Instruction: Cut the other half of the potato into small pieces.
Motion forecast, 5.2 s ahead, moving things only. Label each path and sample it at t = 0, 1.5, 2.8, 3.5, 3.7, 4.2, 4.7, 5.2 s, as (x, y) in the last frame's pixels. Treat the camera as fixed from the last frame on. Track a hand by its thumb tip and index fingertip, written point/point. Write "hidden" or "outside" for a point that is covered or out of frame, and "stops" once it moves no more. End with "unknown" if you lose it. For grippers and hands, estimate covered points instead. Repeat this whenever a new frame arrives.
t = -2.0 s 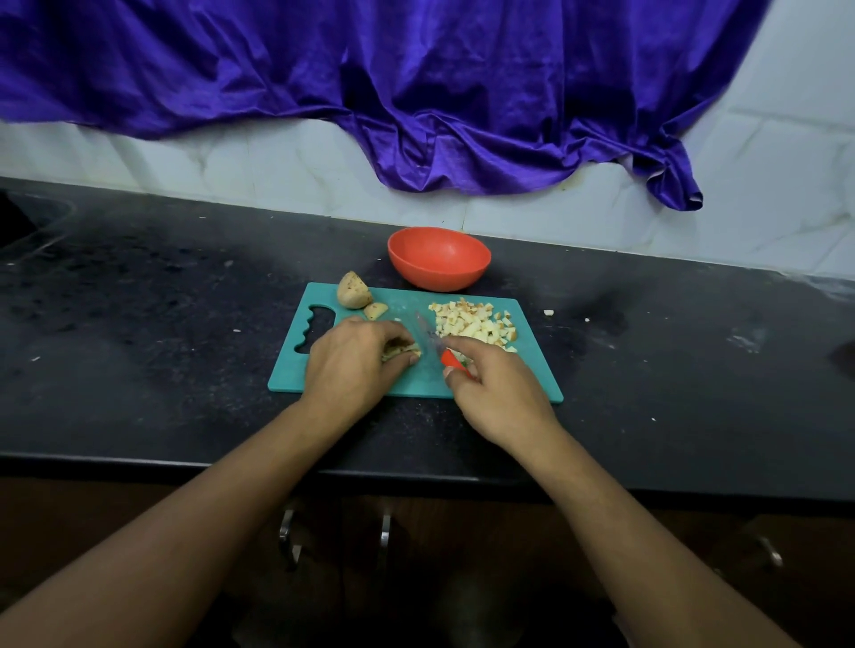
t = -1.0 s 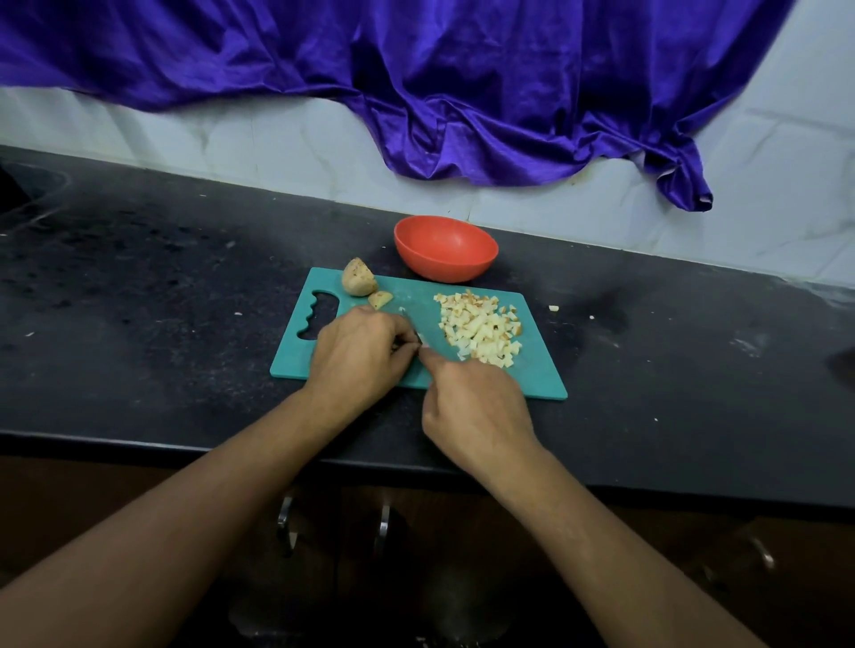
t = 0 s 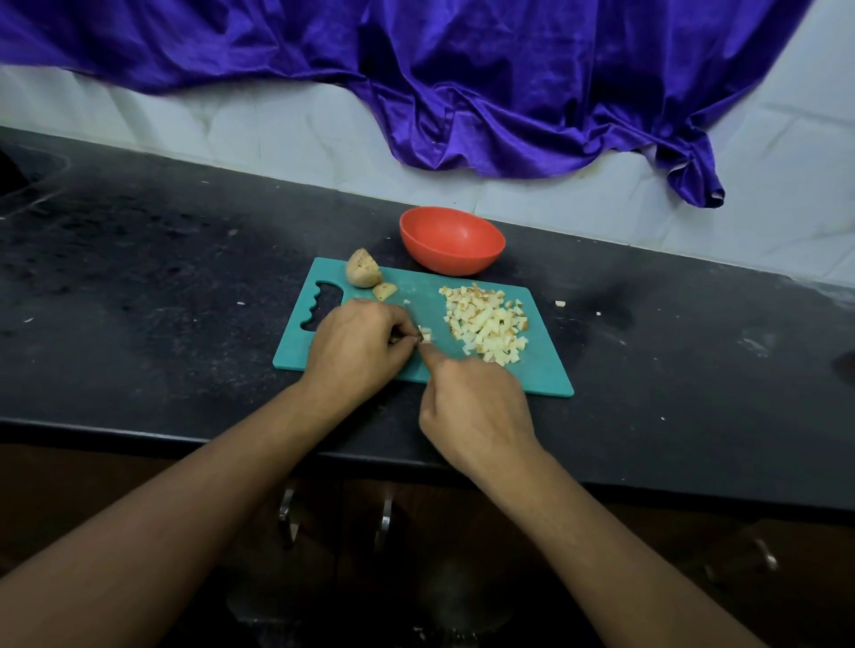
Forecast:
knife with orange handle: (425, 347) (435, 344) (422, 358) (410, 341) (410, 344) (423, 352) (399, 356) (478, 340)
bunch of thin potato strips: (415, 334) (403, 337) (405, 332) (397, 337) (400, 335) (403, 335) (422, 333) hidden
left hand: (412, 334)/(414, 332) (397, 335)/(397, 319) (400, 329)/(403, 322) (396, 330)/(398, 328) (391, 331)/(397, 336) (396, 328)/(399, 322) (359, 316)/(368, 311) (364, 320)/(377, 315)
right hand: (427, 372)/(420, 323) (441, 355)/(432, 314) (425, 368)/(410, 327) (414, 349)/(402, 324) (413, 351)/(403, 319) (430, 361)/(414, 327) (411, 369)/(394, 330) (490, 348)/(474, 317)

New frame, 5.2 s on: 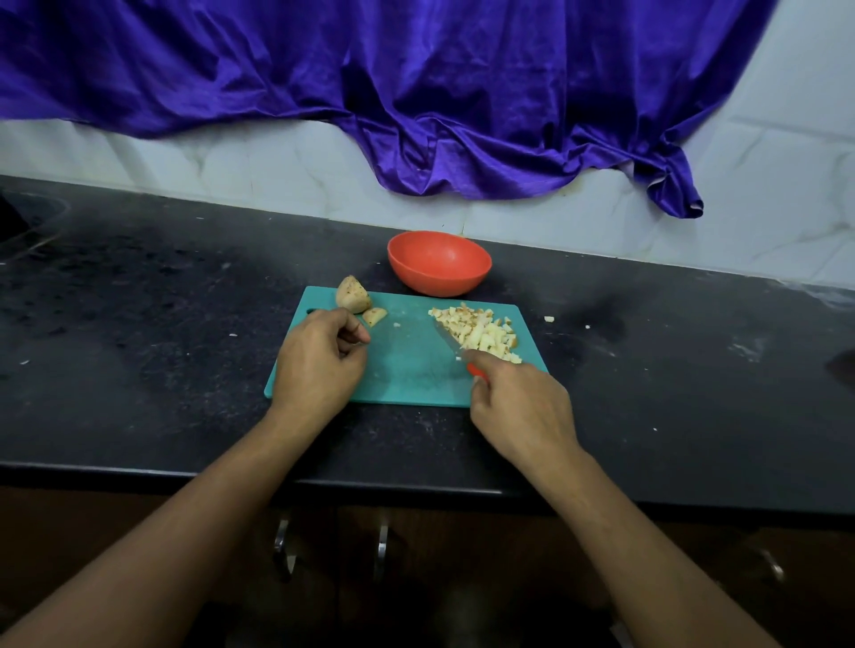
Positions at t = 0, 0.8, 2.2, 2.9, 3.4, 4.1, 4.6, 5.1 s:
knife with orange handle: (466, 359) (455, 361) (419, 347) (411, 357) (400, 339) (396, 341) (411, 348) (413, 356)
small potato slice: (374, 315) (375, 318) (401, 350) (400, 351) (398, 351) stops
left hand: (354, 345)/(365, 340) (374, 321)/(382, 307) (398, 348)/(396, 340) (397, 346)/(395, 344) (394, 347)/(391, 347) (384, 350)/(390, 354) (389, 352)/(392, 351) (377, 353)/(381, 360)
right hand: (478, 367)/(461, 337) (465, 374)/(454, 338) (424, 357)/(423, 344) (421, 381)/(403, 337) (425, 339)/(420, 358) (404, 362)/(408, 359) (432, 348)/(409, 357) (397, 348)/(403, 359)

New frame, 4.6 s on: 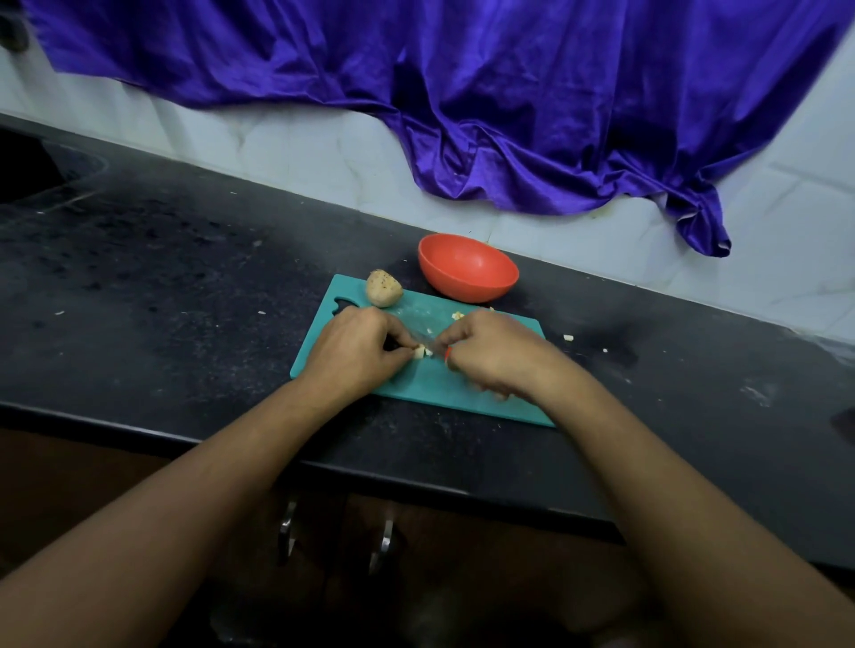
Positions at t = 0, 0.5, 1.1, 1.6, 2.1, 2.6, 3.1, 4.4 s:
knife with orange handle: (440, 349) (440, 357) (441, 368) (485, 353) (485, 352) (474, 363) (459, 371) (454, 366)
left hand: (415, 350)/(417, 349) (402, 350)/(407, 357) (410, 352)/(411, 351) (416, 362)/(445, 328) (430, 350)/(434, 332) (427, 351)/(426, 338) (428, 348)/(428, 325) (430, 350)/(427, 334)
right hand: (462, 352)/(436, 358) (428, 347)/(433, 359) (448, 378)/(431, 346) (491, 363)/(491, 327) (491, 363)/(490, 327) (474, 373)/(471, 337) (463, 380)/(452, 342) (461, 372)/(445, 337)

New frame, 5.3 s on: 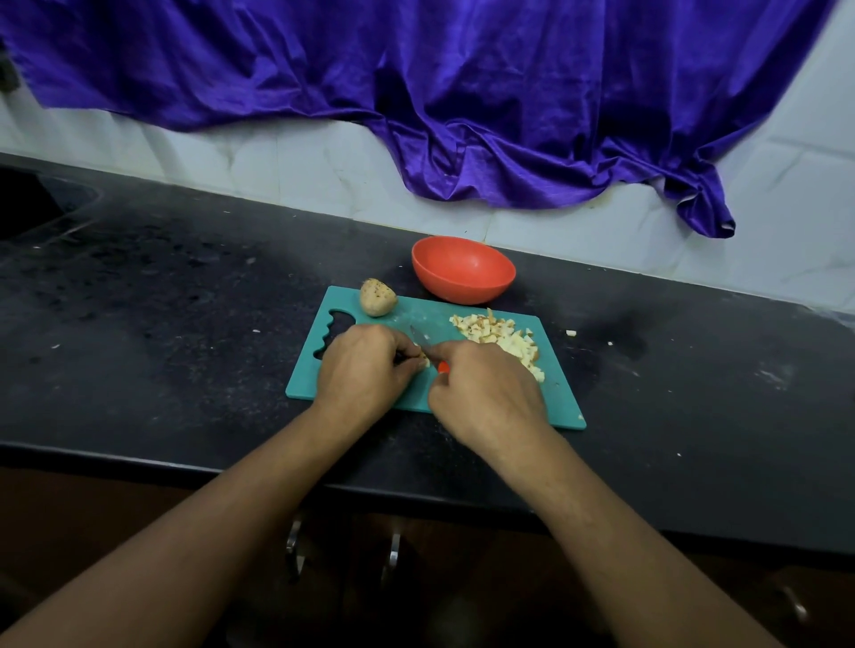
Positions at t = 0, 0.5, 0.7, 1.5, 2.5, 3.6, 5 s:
knife with orange handle: (436, 362) (421, 347) (422, 354) (457, 370) (414, 356) (421, 384) (459, 356)
left hand: (420, 354)/(420, 346) (415, 351)/(418, 354) (418, 351)/(419, 352) (417, 356)/(420, 349) (412, 352)/(412, 363) (378, 338)/(397, 324) (370, 321)/(379, 304)
right hand: (443, 372)/(428, 347) (428, 374)/(424, 342) (428, 391)/(426, 344) (460, 376)/(449, 344) (419, 383)/(422, 342) (427, 390)/(415, 351) (471, 374)/(456, 332)

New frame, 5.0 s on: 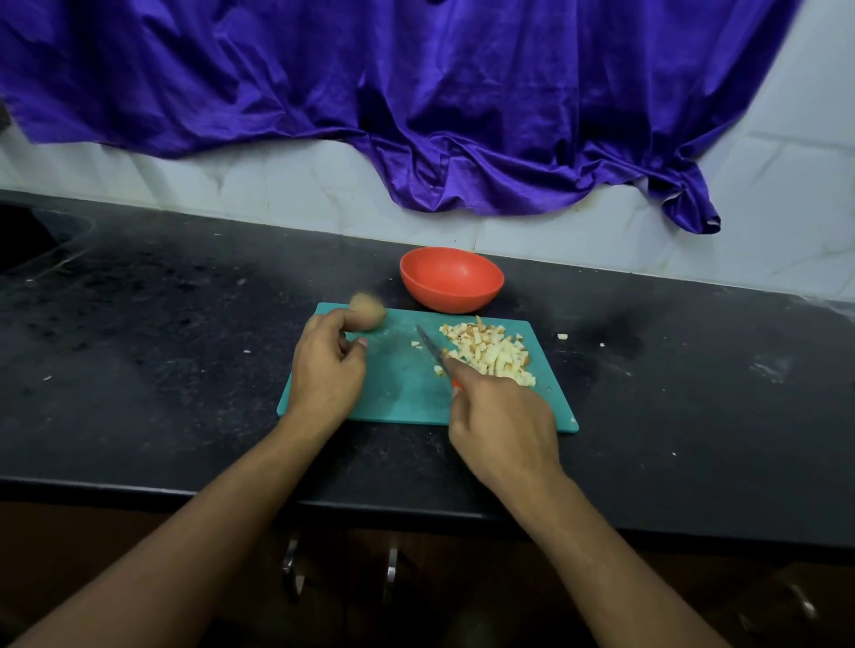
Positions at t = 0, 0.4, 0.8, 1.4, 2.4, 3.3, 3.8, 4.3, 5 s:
knife with orange handle: (446, 366) (445, 375) (447, 376) (449, 377) (414, 340) (404, 349) (399, 354) (403, 367) (438, 377)
large potato chunk: (366, 310) (372, 313) (387, 337) (388, 354) (383, 352) (384, 347) (389, 350) (391, 352) (383, 347)
left hand: (358, 336)/(366, 318) (380, 330)/(375, 289) (394, 323)/(378, 322) (388, 332)/(376, 338) (399, 361)/(377, 335) (387, 360)/(376, 340) (396, 359)/(384, 336) (395, 362)/(384, 336) (392, 352)/(375, 328)
right hand: (459, 384)/(443, 342) (455, 389)/(445, 352) (455, 389)/(445, 355) (457, 390)/(446, 352) (424, 337)/(407, 323) (391, 353)/(398, 354) (405, 361)/(398, 346) (404, 379)/(394, 350) (447, 385)/(437, 360)

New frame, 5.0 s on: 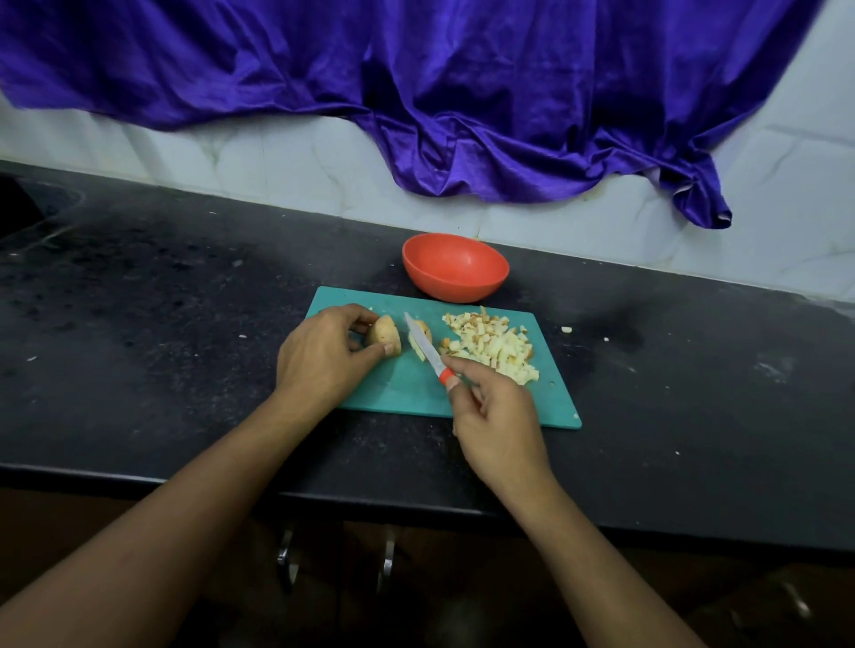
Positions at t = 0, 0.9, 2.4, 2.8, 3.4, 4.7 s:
knife with orange handle: (441, 369) (464, 354) (417, 340) (414, 347) (427, 381) hidden
large potato chunk: (385, 335) (376, 306) stops
potato wedge: (421, 339) (408, 352) (402, 360) (402, 360) (404, 358) (395, 361)
left hand: (393, 341)/(376, 316) (403, 337)/(408, 311) (405, 368)/(397, 342) (403, 367)/(395, 342) (407, 367)/(399, 342) (396, 366)/(396, 350)
right hand: (450, 377)/(440, 351) (476, 364)/(469, 338) (437, 337)/(425, 346) (413, 352)/(418, 348) (439, 413)/(429, 380) (410, 373)/(408, 363)

